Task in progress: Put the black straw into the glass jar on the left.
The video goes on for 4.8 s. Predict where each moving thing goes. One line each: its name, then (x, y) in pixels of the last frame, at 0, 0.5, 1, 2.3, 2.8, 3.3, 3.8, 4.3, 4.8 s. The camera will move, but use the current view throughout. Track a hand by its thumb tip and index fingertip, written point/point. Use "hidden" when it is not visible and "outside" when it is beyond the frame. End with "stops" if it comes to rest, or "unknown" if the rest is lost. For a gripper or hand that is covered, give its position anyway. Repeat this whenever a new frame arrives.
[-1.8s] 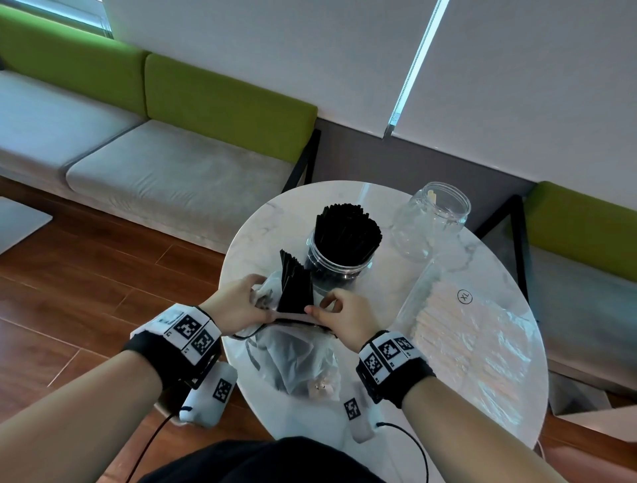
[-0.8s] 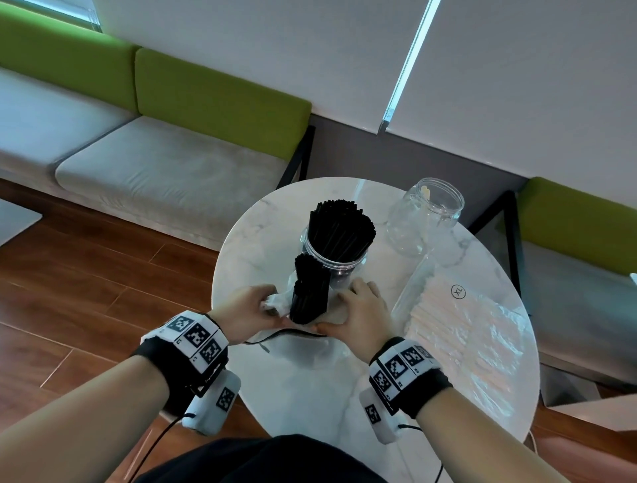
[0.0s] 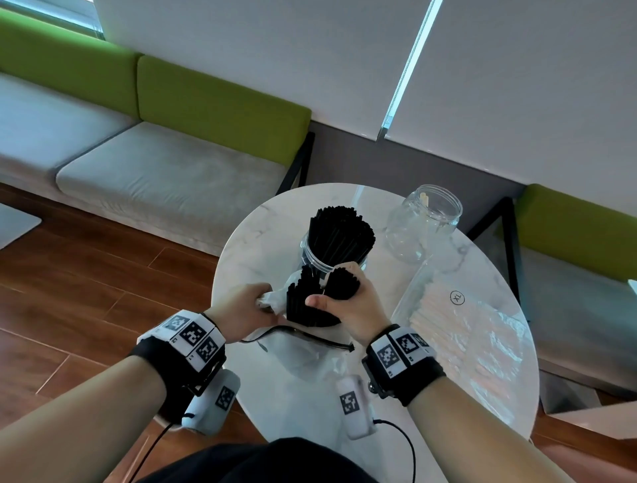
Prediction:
frosted plastic bag with black zipper: (299, 344) (299, 338) (300, 330) (299, 332) (299, 331) (296, 331) (296, 331) (297, 330) (296, 348)
bunch of black straws: (333, 294) (357, 273) (401, 229) hidden hidden hidden hidden hidden hidden
bunch of black straws: (302, 297) (306, 289) (296, 280) (299, 280) (298, 280) (297, 280) (297, 280) (304, 278) (326, 299)
left hand: (285, 319)/(268, 311) (280, 309)/(264, 305) (274, 304)/(262, 296) (274, 306)/(261, 296) (273, 306)/(259, 299) (268, 307)/(258, 300) (268, 306)/(257, 299) (281, 299)/(269, 286) (298, 324)/(291, 306)
right hand: (302, 303)/(327, 285) (342, 244)/(347, 257) (421, 175)/(427, 187) (319, 233)/(316, 216) (320, 243)/(343, 198) (307, 232)/(331, 205) (315, 212)/(327, 206) (334, 228)/(338, 219) (308, 314)/(336, 296)

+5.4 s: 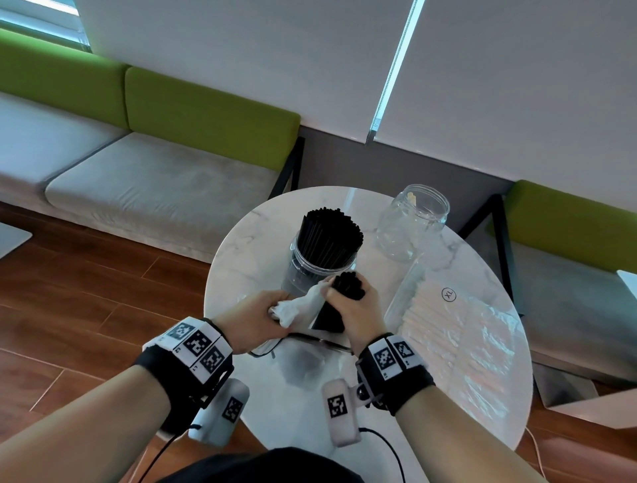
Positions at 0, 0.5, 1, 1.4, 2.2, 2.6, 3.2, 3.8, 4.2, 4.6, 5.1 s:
frosted plastic bag with black zipper: (301, 347) (298, 337) (284, 334) (293, 338) (302, 327) stops
bunch of black straws: (339, 301) (346, 311) (342, 298) (394, 269) (370, 195) (352, 214) hidden hidden hidden hidden hidden
left hand: (291, 328)/(292, 320) (275, 327)/(267, 321) (278, 388)/(300, 348) (281, 381)/(289, 349) (341, 275)/(303, 208) (335, 276)/(306, 219) (335, 276)/(308, 218) (308, 198)/(319, 212) (325, 190)/(342, 206) (333, 208)/(327, 204) (281, 214)/(283, 212)
right hand: (321, 293)/(324, 285) (324, 311)/(338, 293) (313, 319)/(322, 321) (352, 274)/(357, 272) (327, 220)/(331, 219) (315, 233)/(343, 209) (333, 187)/(335, 173) (333, 253)/(376, 219) (318, 244)/(361, 198) (317, 250)/(359, 205) (310, 255)/(320, 184)

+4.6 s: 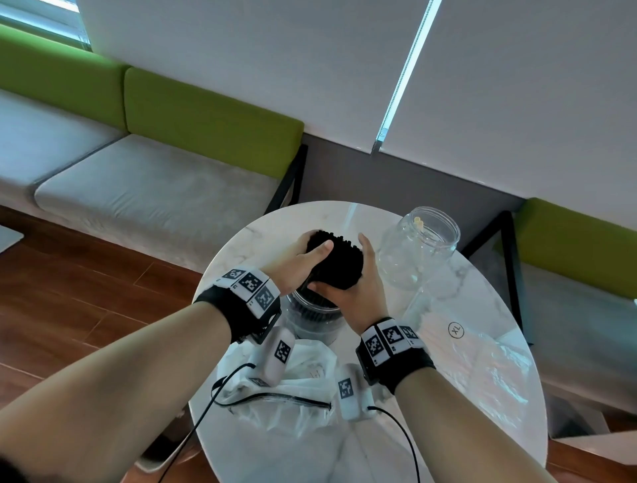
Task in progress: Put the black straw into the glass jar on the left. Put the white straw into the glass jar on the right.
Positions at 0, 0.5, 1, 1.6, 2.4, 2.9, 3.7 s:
glass jar of black straws: (317, 307) (317, 307) (317, 307) (317, 307) (300, 302) (291, 299) (291, 299)
left hand: (330, 241)/(324, 233) (269, 248)/(274, 242) unknown
right hand: (311, 287)/(360, 235) (301, 294)/(316, 213) unknown

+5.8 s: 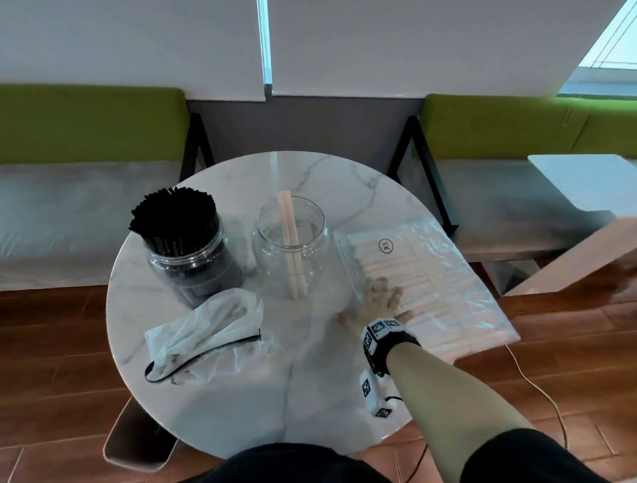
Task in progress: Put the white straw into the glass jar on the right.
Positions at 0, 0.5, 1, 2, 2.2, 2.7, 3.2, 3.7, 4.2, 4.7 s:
clear zip bag of white straws: hidden hidden hidden (374, 274) (366, 268) (360, 262) (369, 258) (370, 258) (395, 253) (403, 199)

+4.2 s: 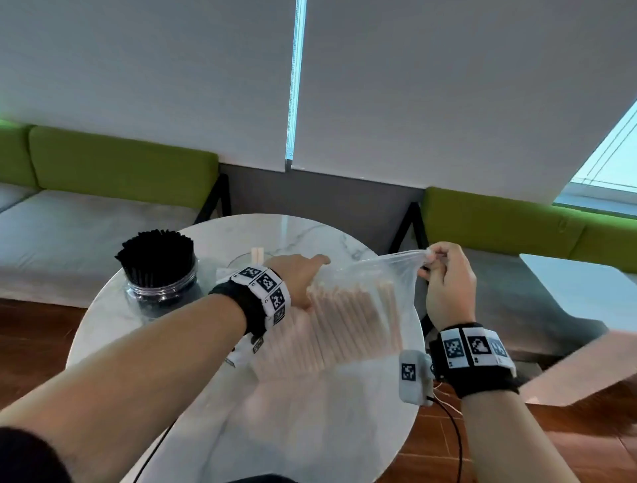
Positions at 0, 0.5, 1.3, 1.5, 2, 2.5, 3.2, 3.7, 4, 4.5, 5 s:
clear zip bag of white straws: (336, 319) (341, 270) (325, 306) (326, 311) (318, 319) (316, 318) (314, 319) (307, 319) (307, 321) (305, 311) (318, 307)
left hand: (314, 310)/(325, 260) (294, 287)/(289, 265) (280, 311)/(271, 319) (281, 317)/(270, 327) (265, 318)/(271, 323) (257, 314)/(261, 308) (252, 315)/(254, 314) (247, 313)/(244, 313) (246, 313)/(243, 315) (267, 311)/(259, 310) (208, 297)/(207, 295)
right hand: (438, 260)/(426, 252) (404, 291)/(411, 292) (392, 282)/(397, 285) (392, 282)/(397, 282) (383, 282)/(386, 284) (379, 287)/(390, 284) (387, 295)/(379, 293) (382, 291)/(377, 289) (385, 287)/(381, 289) (298, 334)/(314, 242) (349, 283)/(352, 293)

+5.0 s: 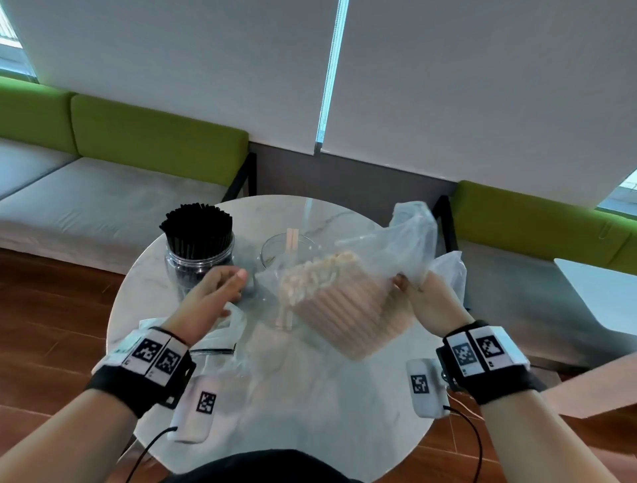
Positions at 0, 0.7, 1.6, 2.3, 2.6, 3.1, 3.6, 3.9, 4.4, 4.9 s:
clear zip bag of white straws: (353, 294) (222, 251) (203, 294) (181, 294) (189, 292) (182, 289) (201, 293) (202, 304) (197, 308) (201, 302)
left hand: (252, 274)/(248, 272) (215, 287)/(204, 256) (146, 291)/(123, 220) (185, 282)/(184, 269) (169, 277)/(172, 279) (175, 295)/(172, 293) (184, 306)/(195, 240) (175, 314)/(191, 269) (168, 323)/(195, 264) (172, 311)/(202, 265)
right hand: (389, 273)/(389, 283) (255, 277)/(263, 278) (221, 315)/(237, 328) (210, 292)/(213, 237) (227, 290)/(227, 280) (219, 280)/(238, 273) (201, 326)/(243, 263) (205, 336)/(229, 273) (200, 350)/(221, 273) (208, 336)/(225, 294)

